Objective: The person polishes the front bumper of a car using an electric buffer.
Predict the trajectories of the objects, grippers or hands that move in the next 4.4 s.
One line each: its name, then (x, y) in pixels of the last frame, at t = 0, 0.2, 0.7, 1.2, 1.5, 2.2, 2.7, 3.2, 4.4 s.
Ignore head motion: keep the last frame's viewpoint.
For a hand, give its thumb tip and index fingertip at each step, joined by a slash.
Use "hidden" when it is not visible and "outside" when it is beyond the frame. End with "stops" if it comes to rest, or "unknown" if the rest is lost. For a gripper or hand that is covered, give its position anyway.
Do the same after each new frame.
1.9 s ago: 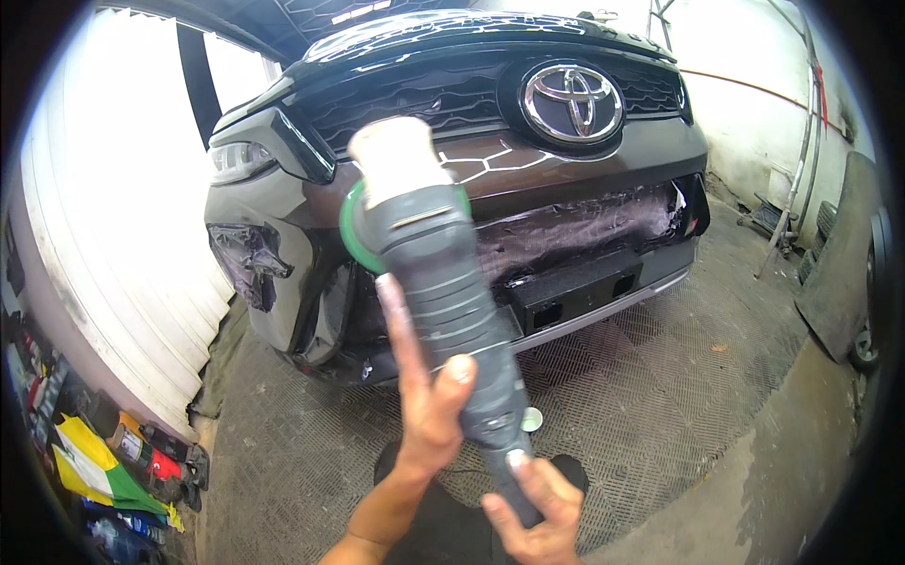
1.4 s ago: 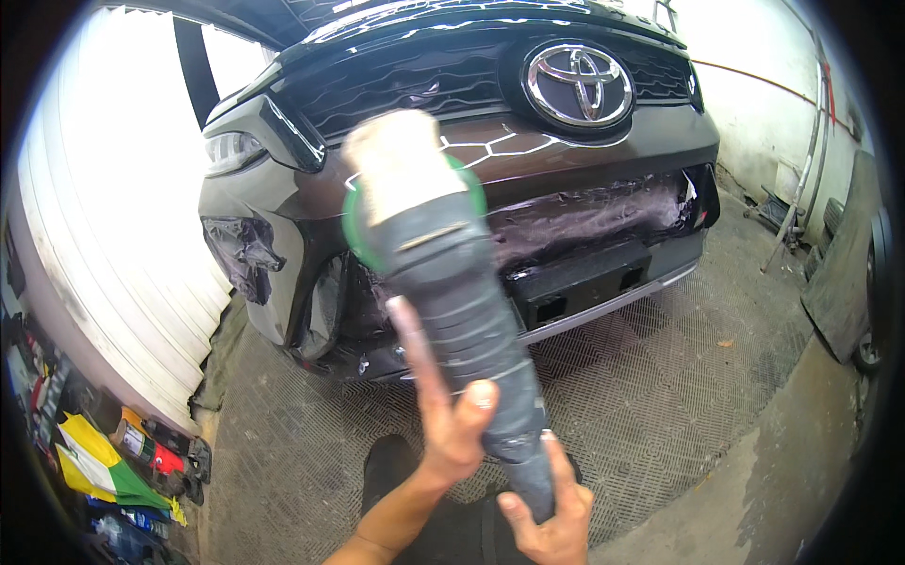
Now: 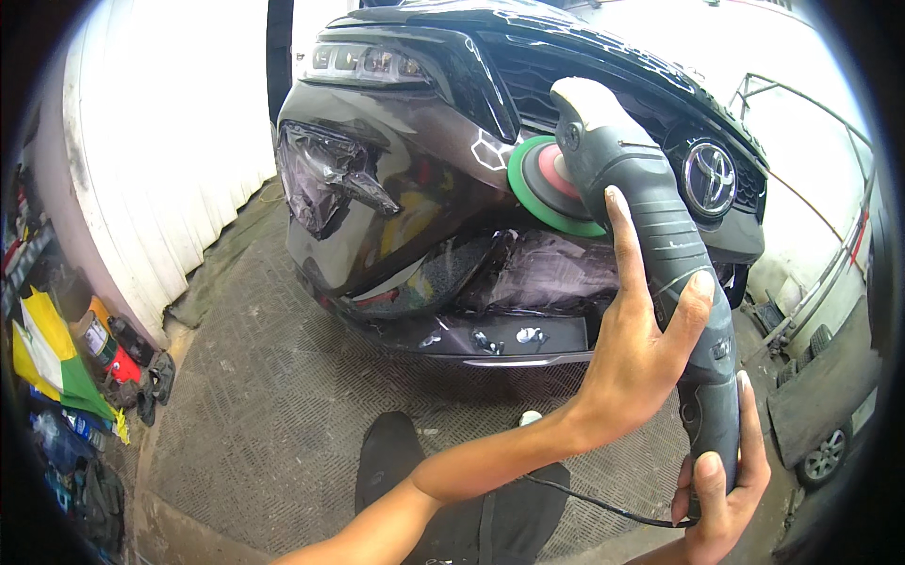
gray electric buffer with green pad: (665, 251) (664, 241) (672, 235) (671, 231) (621, 247) (470, 221) (424, 161) (476, 192) (420, 139)
left hand: (705, 283)/(600, 205) (719, 269)/(599, 202) (750, 272)/(604, 200) (746, 274)/(604, 191) (677, 308)/(537, 202) (438, 212)/(435, 141) (388, 143)/(403, 112) (430, 176)/(431, 119) (390, 121)/(395, 89)
right hand: (709, 453)/(743, 382) (740, 444)/(759, 369) (795, 425)/(799, 348) (795, 407)/(787, 337) (716, 451)/(727, 356) (447, 471)/(519, 335) (391, 375)/(466, 248) (439, 450)/(554, 302) (386, 332)/(459, 221)

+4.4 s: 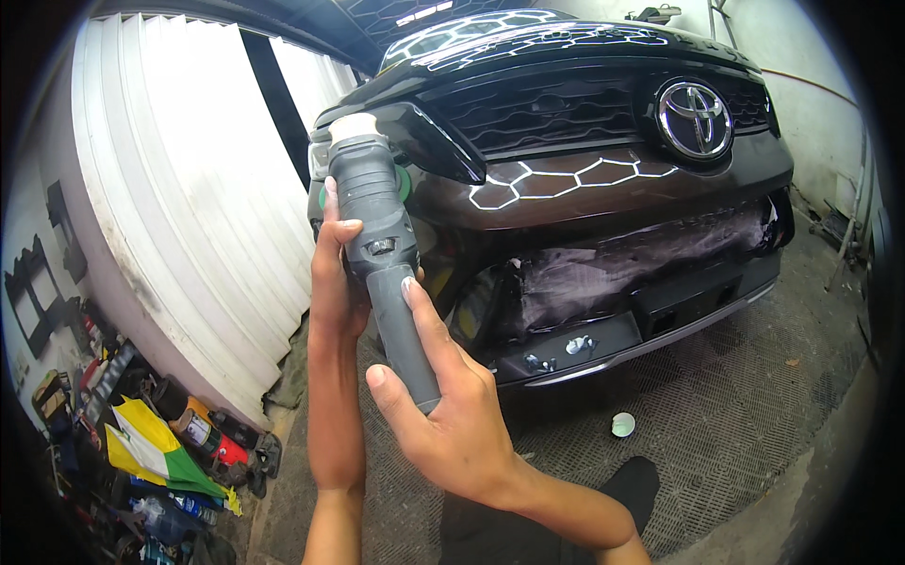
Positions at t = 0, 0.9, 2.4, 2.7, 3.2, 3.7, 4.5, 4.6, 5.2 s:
gray electric buffer with green pad: (376, 229) (381, 239) (389, 234) (371, 227) (375, 257) (412, 256) (443, 286) (451, 286) (469, 303)
left hand: (353, 223)/(364, 183) (337, 219)/(377, 174) (349, 217)/(386, 188) (339, 216)/(370, 192) (341, 242)/(369, 209) (371, 234)/(388, 183) (394, 263)/(407, 210) (397, 262)/(409, 204) (424, 281)/(421, 204)
right hand: (376, 379)/(418, 284) (344, 424)/(411, 310) (356, 434)/(416, 303) (354, 383)/(396, 285) (343, 454)/(392, 331) (386, 487)/(445, 335) (420, 540)/(492, 378) (426, 543)/(502, 379) (437, 561)/(479, 422)

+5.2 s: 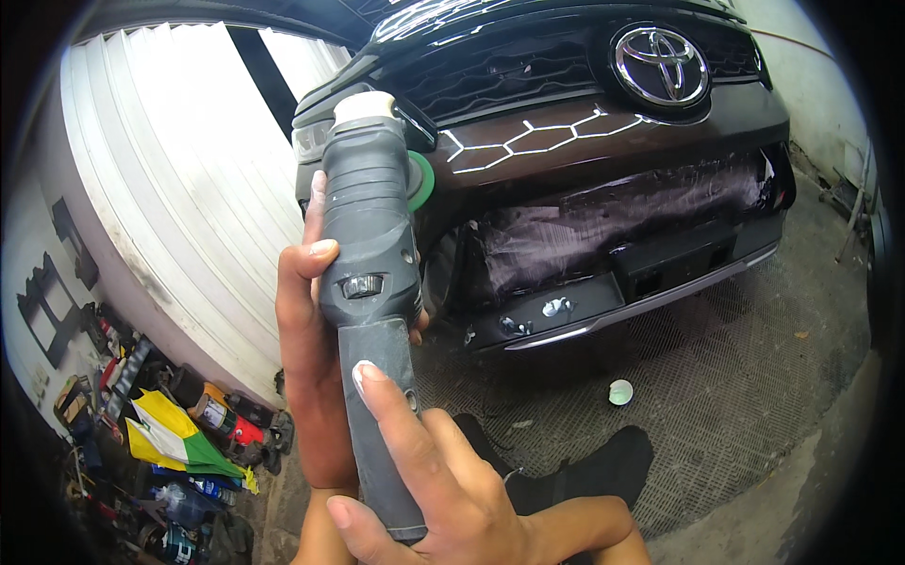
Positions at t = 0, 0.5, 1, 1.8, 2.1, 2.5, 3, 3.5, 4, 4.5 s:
gray electric buffer with green pad: (369, 257) (369, 266) (367, 269) (346, 266) (336, 273) (311, 252) (315, 250) (355, 289) (312, 239) (338, 217)
left hand: (323, 240)/(354, 173) (322, 250)/(351, 183) (315, 256)/(350, 178) (292, 248)/(342, 193) (289, 263)/(325, 200) (282, 236)/(314, 193) (297, 233)/(309, 195) (323, 321)/(332, 232) (299, 219)/(326, 195) (323, 201)/(346, 175)
right hand: (338, 502)/(375, 369) (326, 521)/(367, 389) (325, 524)/(354, 396) (318, 488)/(337, 383) (298, 474)/(300, 378) (295, 414)/(281, 320) (325, 388)/(314, 318) (337, 455)/(318, 423) (323, 357)/(304, 301) (368, 332)/(380, 235)

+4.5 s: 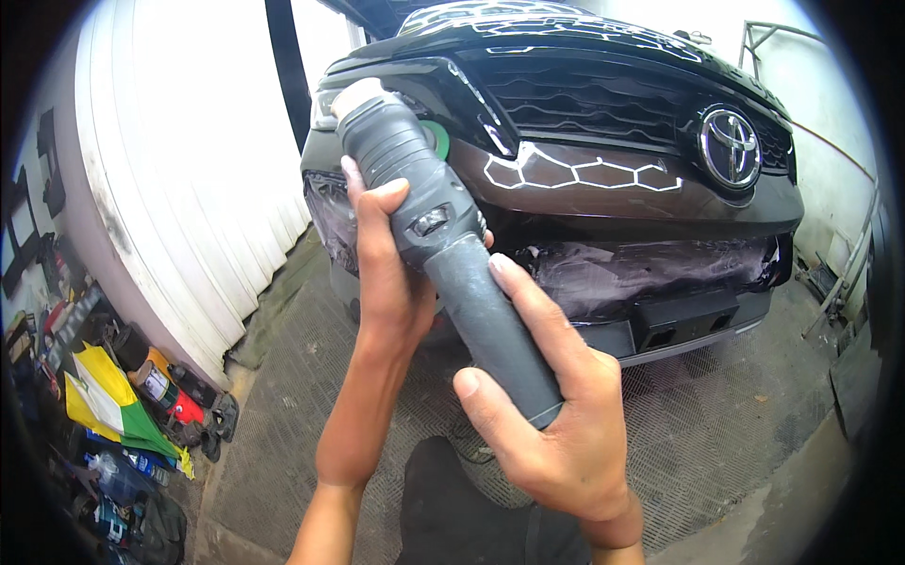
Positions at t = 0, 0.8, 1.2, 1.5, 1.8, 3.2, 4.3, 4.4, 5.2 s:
gray electric buffer with green pad: (424, 212) (548, 273) (495, 267) (432, 201) (474, 223) (447, 275) (485, 295) (456, 278) (402, 273)
left hand: (398, 184)/(411, 159) (503, 247)/(494, 207) (461, 235)/(446, 185) (400, 177)/(427, 172) (436, 191)/(466, 175) (430, 272)/(386, 202) (456, 381)/(430, 253) (427, 352)/(397, 235) (373, 292)/(370, 206)
right hand: (469, 379)/(503, 256) (610, 470)/(655, 369) (535, 451)/(585, 352) (466, 351)/(500, 262) (522, 400)/(563, 297) (475, 461)/(532, 372) (450, 518)/(529, 465) (436, 499)/(504, 441) (382, 458)/(437, 394)

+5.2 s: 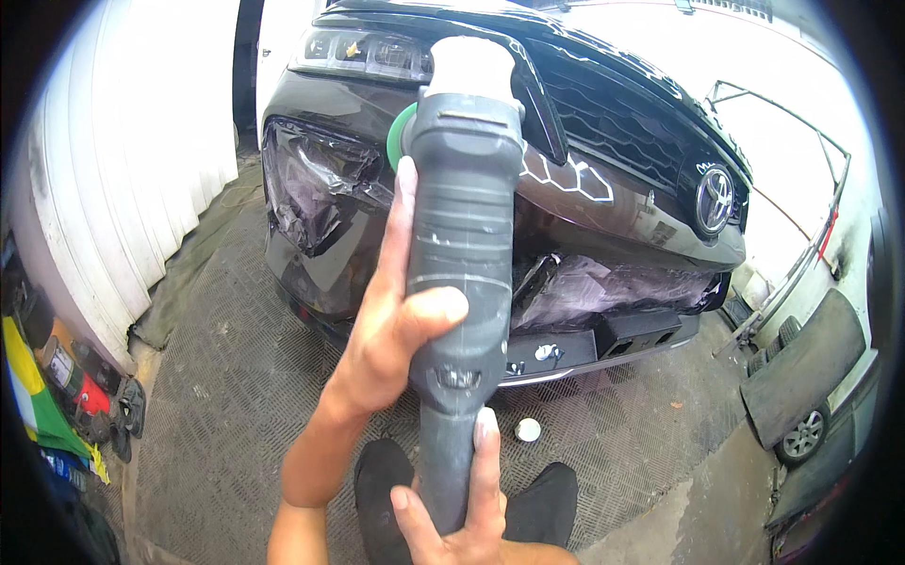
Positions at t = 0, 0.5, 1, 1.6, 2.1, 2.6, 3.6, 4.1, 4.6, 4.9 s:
gray electric buffer with green pad: (461, 268) (437, 231) (473, 228) (451, 244) (427, 231) (439, 254) (490, 290) (488, 266) (575, 330) (663, 323)
left hand: (457, 295)/(404, 173) (414, 202)/(368, 128) (432, 187)/(403, 126) (423, 196)/(386, 125) (410, 184)/(387, 117) (422, 210)/(396, 131) (472, 313)/(428, 179) (479, 251)/(403, 150) (642, 415)/(523, 257) (692, 385)/(621, 263)
right hand: (405, 492)/(486, 413) (418, 463)/(490, 346) (448, 485)/(537, 345) (375, 548)/(408, 465) (362, 497)/(367, 433) (348, 506)/(348, 467) (409, 552)/(416, 535) (452, 509)/(474, 457) outside/(522, 551) (603, 511)/(662, 453)

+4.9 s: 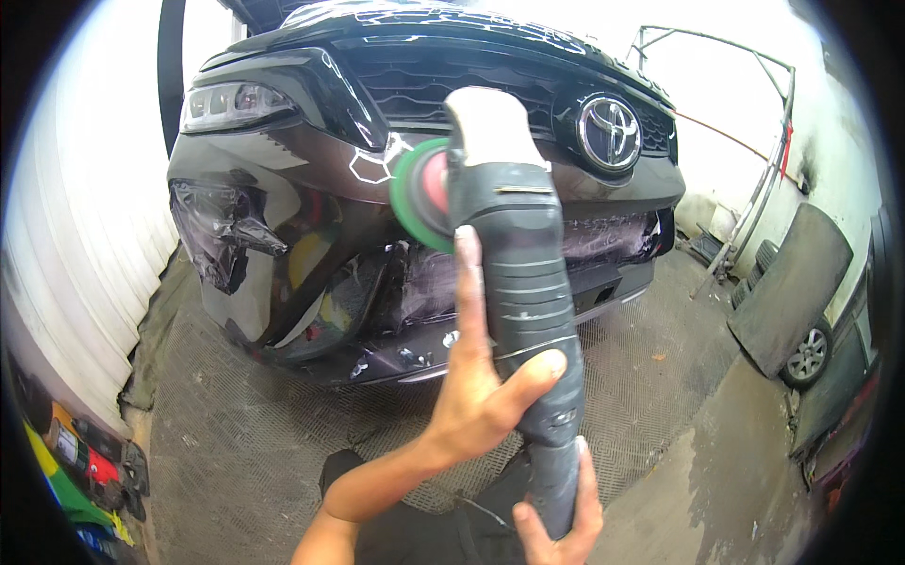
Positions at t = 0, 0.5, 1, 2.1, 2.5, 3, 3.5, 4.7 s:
gray electric buffer with green pad: (527, 290) (618, 271) (561, 274) (608, 258) (613, 260) (602, 240) (586, 241) (628, 254)
left hand: (563, 361)/(452, 234) (632, 347)/(573, 256) (557, 355)/(516, 308) (566, 341)/(539, 288) (581, 334)/(556, 286) (565, 329)/(537, 268) (557, 335)/(527, 270) (598, 320)/(567, 271)
right hand: (515, 507)/(580, 437) (577, 425)/(590, 398) (490, 375)/(509, 352) (572, 338)/(607, 311) (564, 328)/(603, 297) (573, 326)/(603, 283) (556, 328)/(593, 281) (582, 312)/(600, 285)

